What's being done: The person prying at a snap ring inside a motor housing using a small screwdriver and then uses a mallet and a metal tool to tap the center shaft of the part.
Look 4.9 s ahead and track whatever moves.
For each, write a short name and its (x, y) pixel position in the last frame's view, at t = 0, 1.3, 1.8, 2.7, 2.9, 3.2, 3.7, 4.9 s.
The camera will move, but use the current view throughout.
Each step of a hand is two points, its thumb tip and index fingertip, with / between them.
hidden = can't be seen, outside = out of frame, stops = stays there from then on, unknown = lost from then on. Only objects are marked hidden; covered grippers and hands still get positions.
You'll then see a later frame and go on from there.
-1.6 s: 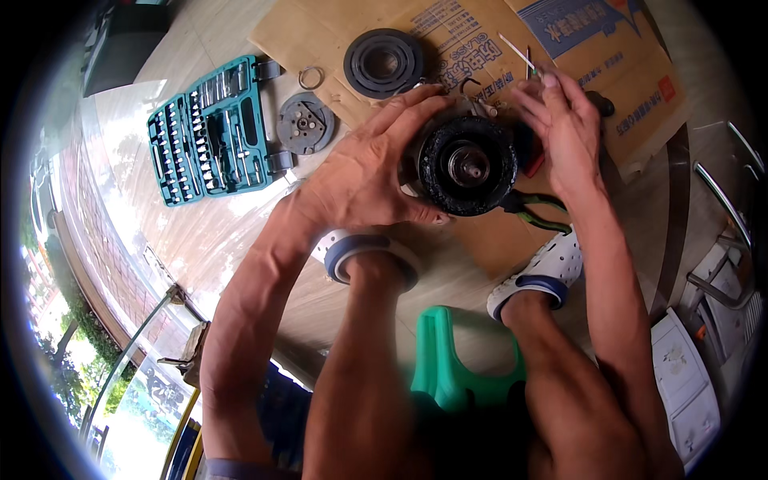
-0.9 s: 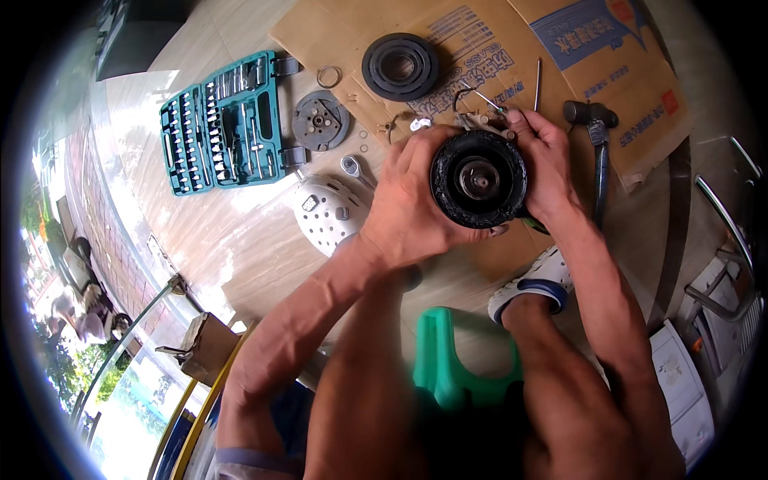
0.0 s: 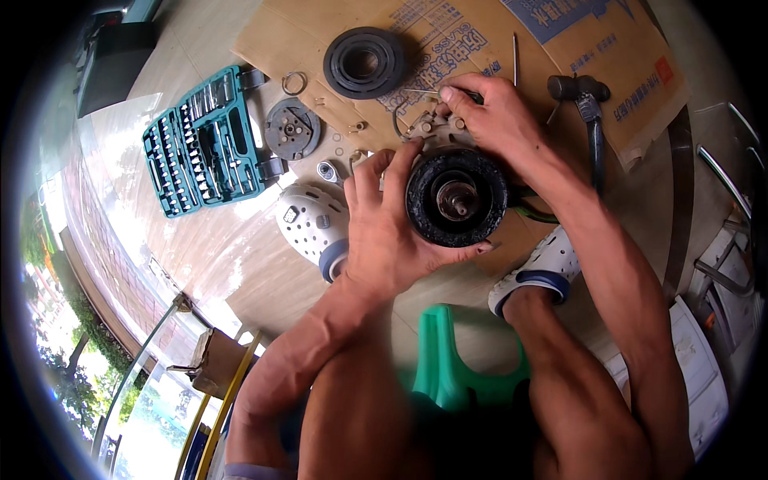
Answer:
metal motor housing with black ring coil: (455, 192) (411, 158) (417, 161) (425, 173) (428, 175) (428, 177) (427, 178) (436, 177)
small green-handled screwdriver: (446, 94) (552, 159) (516, 161) (477, 190) (476, 197) (477, 193) (469, 187) (483, 184)
left hand: (472, 248)/(410, 141) (444, 215)/(388, 120) (443, 221)/(392, 118) (452, 223)/(401, 136) (455, 228)/(403, 135) (455, 229)/(403, 137) (455, 225)/(401, 136) (461, 230)/(411, 135)
right hand: (443, 94)/(442, 95) (577, 165)/(560, 131) (534, 179)/(528, 143) (469, 213)/(474, 163) (477, 227)/(475, 178) (477, 222)/(473, 168) (472, 209)/(467, 168) (476, 202)/(478, 165)

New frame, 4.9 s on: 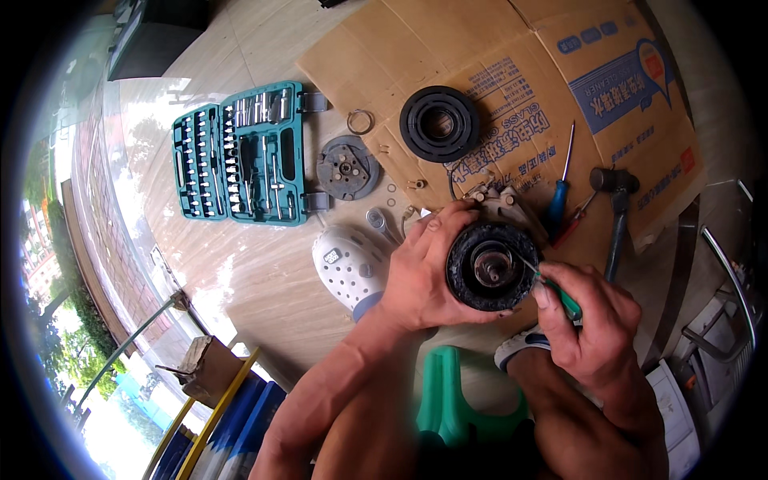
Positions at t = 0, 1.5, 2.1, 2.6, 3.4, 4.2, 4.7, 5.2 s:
metal motor housing with black ring coil: (492, 256) (490, 238) stops
small green-handled screwdriver: (544, 281) (524, 262) (530, 265) (530, 270) (537, 274) (553, 286) stops
dark mallet with black handle: (620, 208) (620, 208) (618, 215) (623, 216) (619, 365) (638, 386) (625, 379) (625, 376)
left hand: (499, 301)/(477, 213) (525, 300)/(556, 269) (536, 287)/(560, 265) (536, 279)/(554, 258) (537, 269)/(549, 248) (544, 282)/(563, 257) stops
right hand: (533, 293)/(545, 267) (520, 272)/(513, 234) (599, 237)/(617, 225) (618, 193)/(614, 206) (577, 414)/(637, 328) (579, 410)/(655, 337) (576, 414)/(637, 331) (576, 422)/(634, 334)

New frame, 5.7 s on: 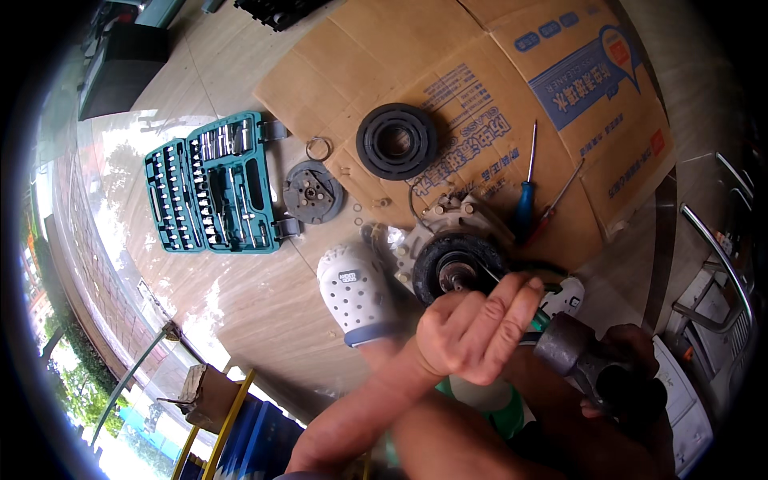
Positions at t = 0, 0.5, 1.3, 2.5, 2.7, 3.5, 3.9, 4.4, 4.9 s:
dark mallet with black handle: (604, 368) (615, 397) (608, 350) (581, 365) (605, 391) (581, 370) (606, 396) (595, 394) (604, 396)
right hand: (548, 409)/(602, 335) (560, 439)/(596, 358) (559, 399)/(606, 333) (560, 396)/(594, 350) (566, 395)/(579, 369) (562, 381)/(585, 348) (562, 423)/(594, 369) (556, 419)/(600, 363) (579, 408)/(600, 365)

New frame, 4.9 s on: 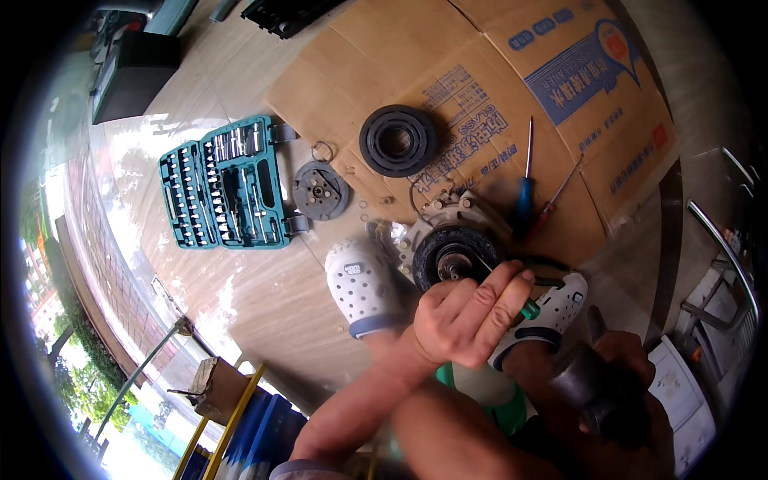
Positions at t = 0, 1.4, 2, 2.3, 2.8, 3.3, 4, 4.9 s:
metal motor housing with black ring coil: (456, 247) (456, 247) (456, 247) (456, 247) (463, 258) (453, 259) (449, 260) (442, 258)
small green-handled screwdriver: (506, 287) (512, 292) (505, 281) (501, 282) (488, 269) (486, 272) (494, 276) (589, 248)
dark mallet with black handle: (601, 391) (583, 213) (569, 208) stops
left hand: (507, 286)/(523, 266) (505, 296)/(527, 267) (504, 300)/(519, 271) (480, 302)/(457, 268) (488, 292)/(433, 214) (480, 286)/(425, 220) (476, 291)/(413, 218) (474, 294)/(412, 219)
right hand: (576, 404)/(598, 360) (572, 215)/(588, 194) (499, 314)/(515, 258) (502, 290)/(502, 260) (490, 285)/(518, 299) (485, 275)/(507, 305) (500, 278)/(517, 298) (591, 260)/(578, 238)

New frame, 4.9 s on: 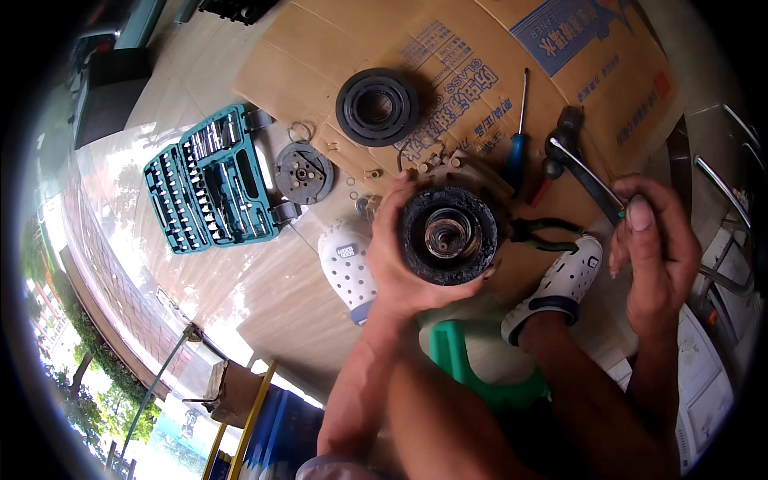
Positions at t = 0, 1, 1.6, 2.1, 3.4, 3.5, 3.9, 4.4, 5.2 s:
metal motor housing with black ring coil: (448, 228) (456, 224) (460, 226) (458, 223) (465, 224) stops
small green-handled screwdriver: (619, 206) hidden (577, 193) stops
dark mallet with black handle: (576, 166) (576, 166) (576, 166) (576, 166) (576, 166) (576, 166) (576, 166) (576, 166) (608, 159)
large blue-handled screwdriver: (520, 136) (532, 125) (645, 229) (570, 288) (557, 278) (558, 281) (566, 265) (571, 298) (567, 274)
left hand: (486, 267)/(410, 186) (491, 264)/(406, 179) (499, 279)/(414, 184) (498, 269)/(416, 186) (500, 274)/(414, 189) (507, 273)/(421, 191) (630, 314)/(641, 268) (627, 290)/(658, 269) (631, 285)/(657, 259)
right hand: (620, 221)/(602, 196) (525, 172)/(524, 121) (657, 292)/(662, 228) (601, 342)/(626, 328) (580, 349)/(588, 294) (591, 355)/(600, 280) (637, 471)/(701, 164) (728, 215)/(679, 139) (593, 168)/(594, 160)

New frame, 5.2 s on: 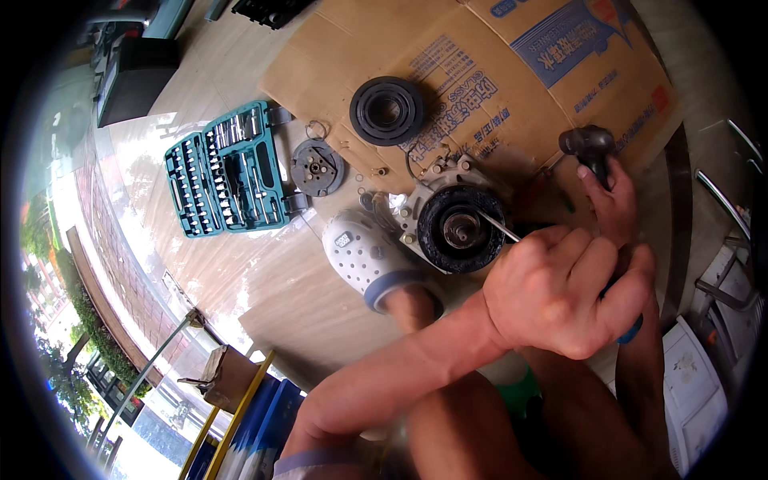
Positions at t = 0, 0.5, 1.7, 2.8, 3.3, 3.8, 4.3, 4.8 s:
dark mallet with black handle: (596, 163) (689, 359) (691, 298) (698, 306) (703, 319) (706, 311) (698, 308) (655, 303)
large blue-handled screwdriver: (546, 260) (562, 264) (566, 256) (568, 251) (570, 252) (568, 253) (564, 252) (547, 223)
left hand: (608, 270)/(629, 241) (612, 267)/(637, 244) (613, 250)/(639, 227) (618, 239)/(640, 211) (619, 245)/(641, 207) (622, 238)/(642, 209) (624, 234)/(646, 205) (596, 205)/(618, 168)
right hand: (585, 173)/(588, 167) (691, 371)/(700, 318) (685, 331)/(672, 287) (714, 338)/(692, 291) (717, 337)/(700, 297) (708, 331)/(701, 299) (708, 346)/(691, 299) (662, 318)/(654, 298)

